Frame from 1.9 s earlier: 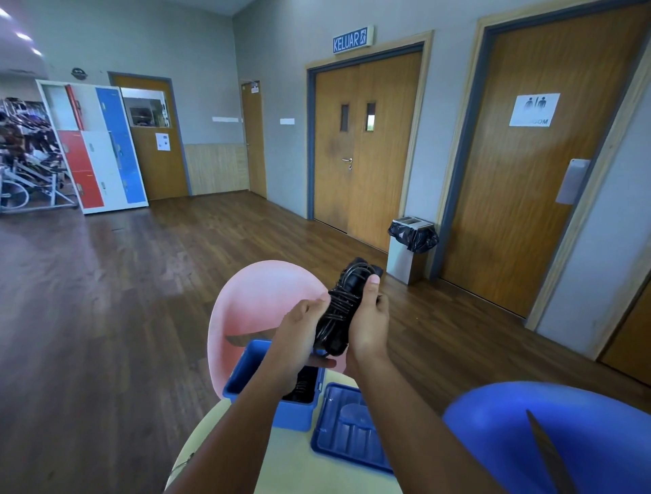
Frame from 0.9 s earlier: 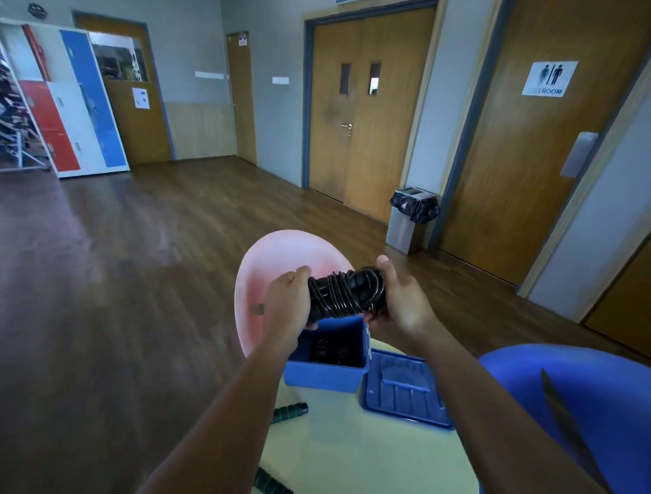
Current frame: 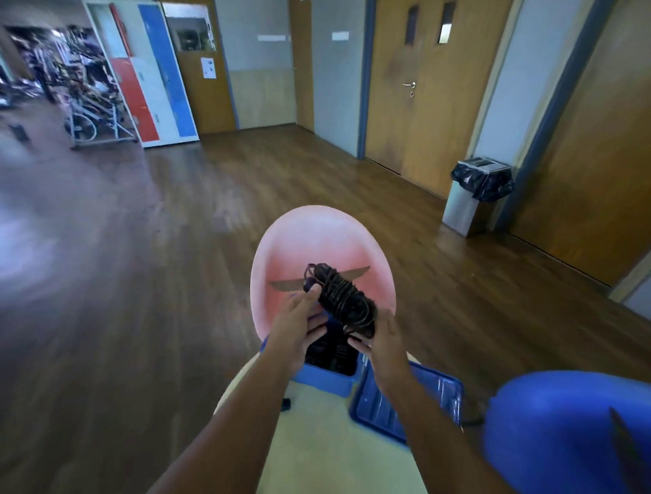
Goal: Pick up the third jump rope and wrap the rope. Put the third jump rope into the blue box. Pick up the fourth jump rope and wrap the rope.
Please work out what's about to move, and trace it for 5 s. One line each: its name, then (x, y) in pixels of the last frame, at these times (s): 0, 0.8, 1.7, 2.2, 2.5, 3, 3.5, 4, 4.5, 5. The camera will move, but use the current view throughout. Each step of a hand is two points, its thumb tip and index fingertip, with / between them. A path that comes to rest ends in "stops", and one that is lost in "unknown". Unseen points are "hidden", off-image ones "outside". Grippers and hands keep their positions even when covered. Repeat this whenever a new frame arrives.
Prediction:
black coiled jump rope: (341, 298) (296, 324) (299, 340) stops
jump rope with green-striped black handles: (285, 404) (285, 404) (285, 404) (285, 404) (285, 404) (285, 404) (285, 404) (244, 439) (242, 434) (215, 367)
left hand: (319, 289)/(323, 297) (311, 321)/(294, 303) (301, 339)/(302, 326) (291, 345)/(304, 338) (296, 347)/(307, 334) (283, 348)/(292, 345) (223, 464)/(245, 434) (213, 475)/(228, 454) (211, 462)/(220, 443) (188, 374)/(186, 384)
right hand: (375, 309)/(360, 311) (357, 339)/(365, 338) (362, 348)/(359, 349) (361, 348)/(358, 349) (362, 348)/(358, 349) (350, 357)/(346, 358) (277, 412)/(275, 403) (281, 429)/(278, 401) (273, 426)/(267, 413) (223, 348)/(219, 345)

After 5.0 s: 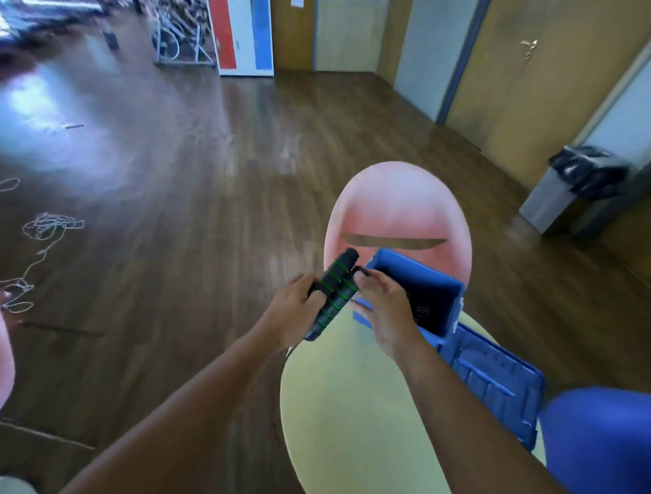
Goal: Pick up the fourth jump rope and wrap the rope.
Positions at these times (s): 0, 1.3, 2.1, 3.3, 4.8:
jump rope with green-striped black handles: (333, 293) (548, 218) (622, 191) (564, 205) (567, 100)
left hand: (322, 292)/(320, 301) (595, 219)/(618, 212) outside (547, 167)/(614, 147) outside/(646, 101)
right hand: (355, 277)/(348, 274) outside outside outside/(626, 233) outside

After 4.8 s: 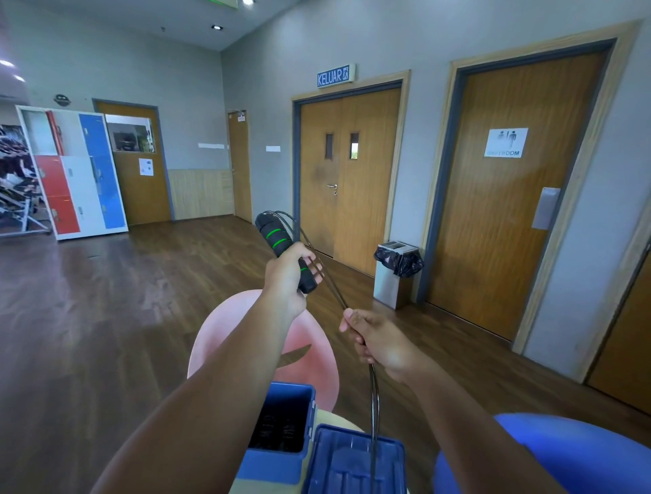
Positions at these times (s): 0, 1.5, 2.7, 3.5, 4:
jump rope with green-striped black handles: (287, 253) (289, 255) (337, 303) (302, 224) (323, 287)
left hand: (310, 257)/(308, 254) (288, 250)/(291, 263) (312, 317)/(342, 290) (297, 241)/(292, 216) (305, 296)/(320, 277)
right hand: (346, 309)/(342, 331) (343, 275)/(331, 292) (362, 270)/(368, 283) (329, 291)/(320, 285) (334, 262)/(333, 261)

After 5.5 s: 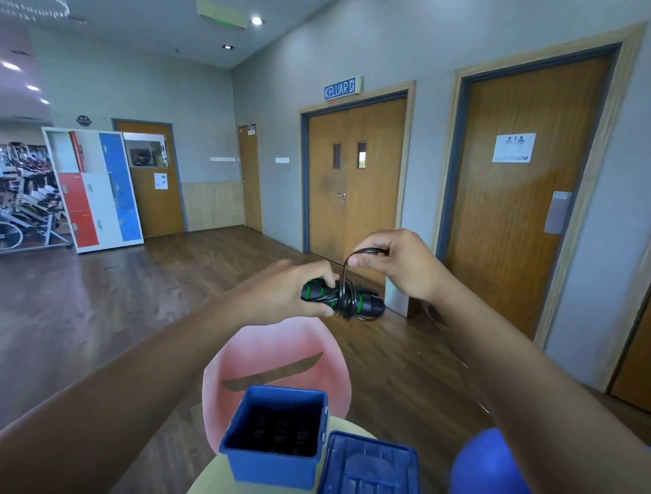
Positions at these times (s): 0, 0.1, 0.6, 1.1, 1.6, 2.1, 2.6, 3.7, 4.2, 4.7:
jump rope with green-striped black handles: (343, 298) (351, 296) (329, 222) (339, 300) (364, 257) (306, 252) (332, 302) (350, 305) (342, 300) (315, 289)
left hand: (332, 312)/(331, 290) (338, 311)/(336, 289) (320, 221)/(310, 221) (330, 305)/(329, 290) (341, 257)/(350, 238) (299, 239)/(290, 238) (320, 264)/(304, 284) (321, 271)/(313, 295) (324, 271)/(323, 268) (323, 270)/(316, 258)
right hand: (348, 261)/(351, 261) (355, 260)/(356, 261) (342, 274)/(331, 285) (346, 261)/(348, 266) (365, 276)/(360, 284) (336, 306)/(339, 315) (336, 274)/(338, 280) (358, 258)/(365, 273) (355, 272)/(355, 284) (335, 268)/(334, 276)

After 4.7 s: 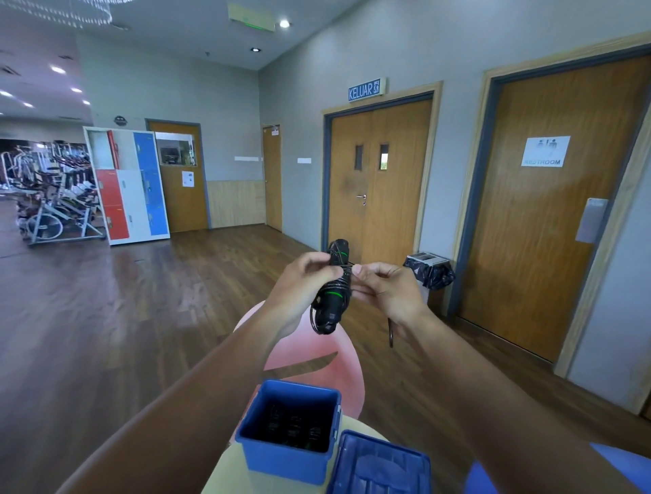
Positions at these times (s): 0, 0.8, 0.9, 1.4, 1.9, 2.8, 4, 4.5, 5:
left hand: (342, 269)/(335, 257) (329, 267)/(334, 253) (336, 264)/(345, 254) (350, 328)/(329, 284) (336, 298)/(334, 264) (336, 275)/(352, 236) (344, 277)/(344, 251) (345, 280)/(356, 251) (345, 284)/(359, 254)
right hand: (354, 267)/(352, 275) (361, 254)/(357, 259) (367, 254)/(364, 262) (341, 265)/(343, 276) (352, 265)/(335, 249) (363, 253)/(363, 264) (364, 244)/(368, 258) (374, 247)/(377, 252) (363, 260)/(358, 258)

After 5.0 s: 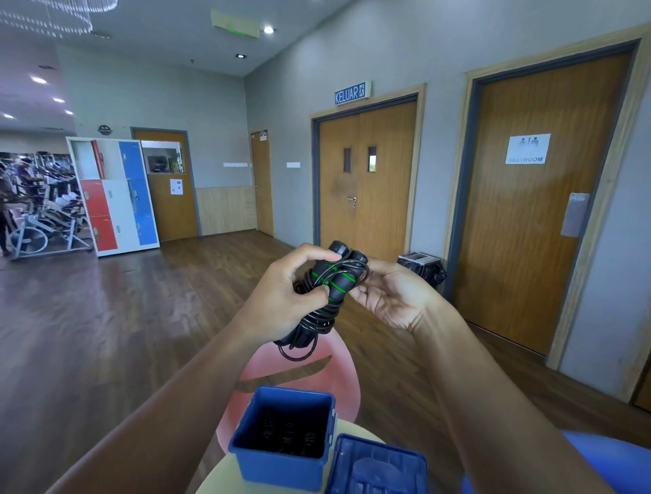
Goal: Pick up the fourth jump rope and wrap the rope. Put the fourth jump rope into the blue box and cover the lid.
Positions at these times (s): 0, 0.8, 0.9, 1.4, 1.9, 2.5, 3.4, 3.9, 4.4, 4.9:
jump rope with green-striped black handles: (322, 295) (321, 272) (323, 272) (322, 299) (324, 309) (339, 295) (345, 312) (341, 330) (315, 372) (297, 404)
left hand: (328, 287)/(341, 257) (315, 246)/(323, 242) (320, 237)/(328, 246) (313, 251)/(330, 265) (315, 253)/(331, 264) (317, 274)/(329, 293) (311, 284)/(322, 311) (314, 303)/(326, 319) (306, 359)/(297, 356) (300, 393)/(292, 382)
right hand: (347, 262)/(342, 260) (344, 242)/(335, 241) (353, 232)/(329, 242) (339, 247)/(322, 265) (341, 262)/(324, 271) (371, 260)/(353, 264) (375, 287)/(366, 297) (372, 305)/(361, 314) (338, 364)/(327, 370) (326, 410)/(325, 414)

